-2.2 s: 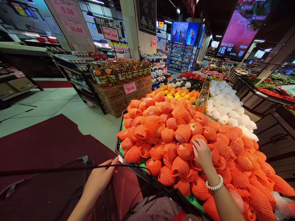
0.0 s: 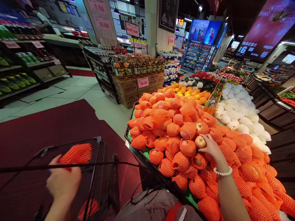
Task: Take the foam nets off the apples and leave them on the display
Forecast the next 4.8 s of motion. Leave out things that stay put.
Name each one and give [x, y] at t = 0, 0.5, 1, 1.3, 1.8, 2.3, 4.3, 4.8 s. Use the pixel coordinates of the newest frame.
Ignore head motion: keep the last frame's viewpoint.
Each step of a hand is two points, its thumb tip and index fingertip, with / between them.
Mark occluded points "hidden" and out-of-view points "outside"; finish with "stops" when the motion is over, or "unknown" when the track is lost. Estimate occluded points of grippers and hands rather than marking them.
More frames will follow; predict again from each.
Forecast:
orange foam net: [76, 155] [76, 180] [76, 206] stops
large pink apple: [188, 147] [188, 147] [185, 146] [189, 149] [191, 151] [187, 152] [181, 149] [181, 148]
orange foam net: [188, 147] [188, 147] [184, 146] [187, 150] [192, 146] [186, 145] outside outside
right hand: [200, 149]/[199, 135] [200, 147]/[204, 137] [183, 149]/[183, 146] [192, 156]/[192, 157] [193, 159]/[195, 153] [188, 161]/[194, 149] [177, 157]/[188, 142] [216, 155]/[215, 152]

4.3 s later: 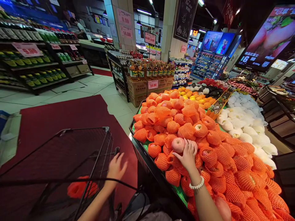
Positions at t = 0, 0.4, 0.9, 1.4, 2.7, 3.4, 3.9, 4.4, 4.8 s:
dark red apple: [208, 155] [208, 155] [207, 156] [209, 157] [175, 169] [206, 154] [205, 153] [204, 149] [204, 149]
orange foam net: [209, 156] [209, 153] [207, 152] [207, 153] [173, 170] [119, 169] [75, 168] stops
left hand: [125, 161]/[122, 155] [176, 154]/[177, 141] [179, 155]/[182, 143] [177, 154]/[180, 142] [165, 162]/[171, 161] unknown
right hand: [173, 152]/[185, 140] [211, 156]/[211, 153] [203, 161]/[213, 151] [205, 159]/[211, 154] [170, 181]/[181, 165] [209, 162]/[209, 148] [203, 162]/[209, 149] [194, 166]/[194, 156] [197, 167]/[195, 155]

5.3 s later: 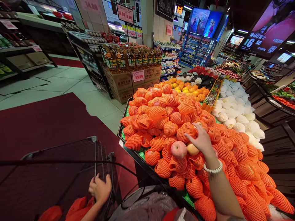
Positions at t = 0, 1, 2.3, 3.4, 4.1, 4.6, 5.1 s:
pink-red apple: [187, 133] [167, 142] [186, 135] [184, 137] stops
orange foam net: [186, 132] [173, 148] [211, 165] hidden hidden hidden hidden
left hand: [108, 173]/[98, 175] [170, 160]/[166, 134] [189, 143]/[186, 130] [121, 140]/[120, 135] unknown
right hand: [187, 134]/[192, 124] [177, 143]/[176, 140] [225, 159]/[224, 159] [184, 157]/[192, 145] [228, 178]/[238, 175] [226, 155]/[228, 150] [226, 154]/[230, 162]

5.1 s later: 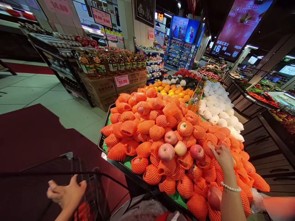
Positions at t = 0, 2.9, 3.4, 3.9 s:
large red apple: [215, 197] [215, 197] [218, 195] [226, 195]
right hand: [211, 149]/[215, 156] [221, 192]/[225, 186] [211, 194]/[219, 193] [217, 190]/[212, 181]

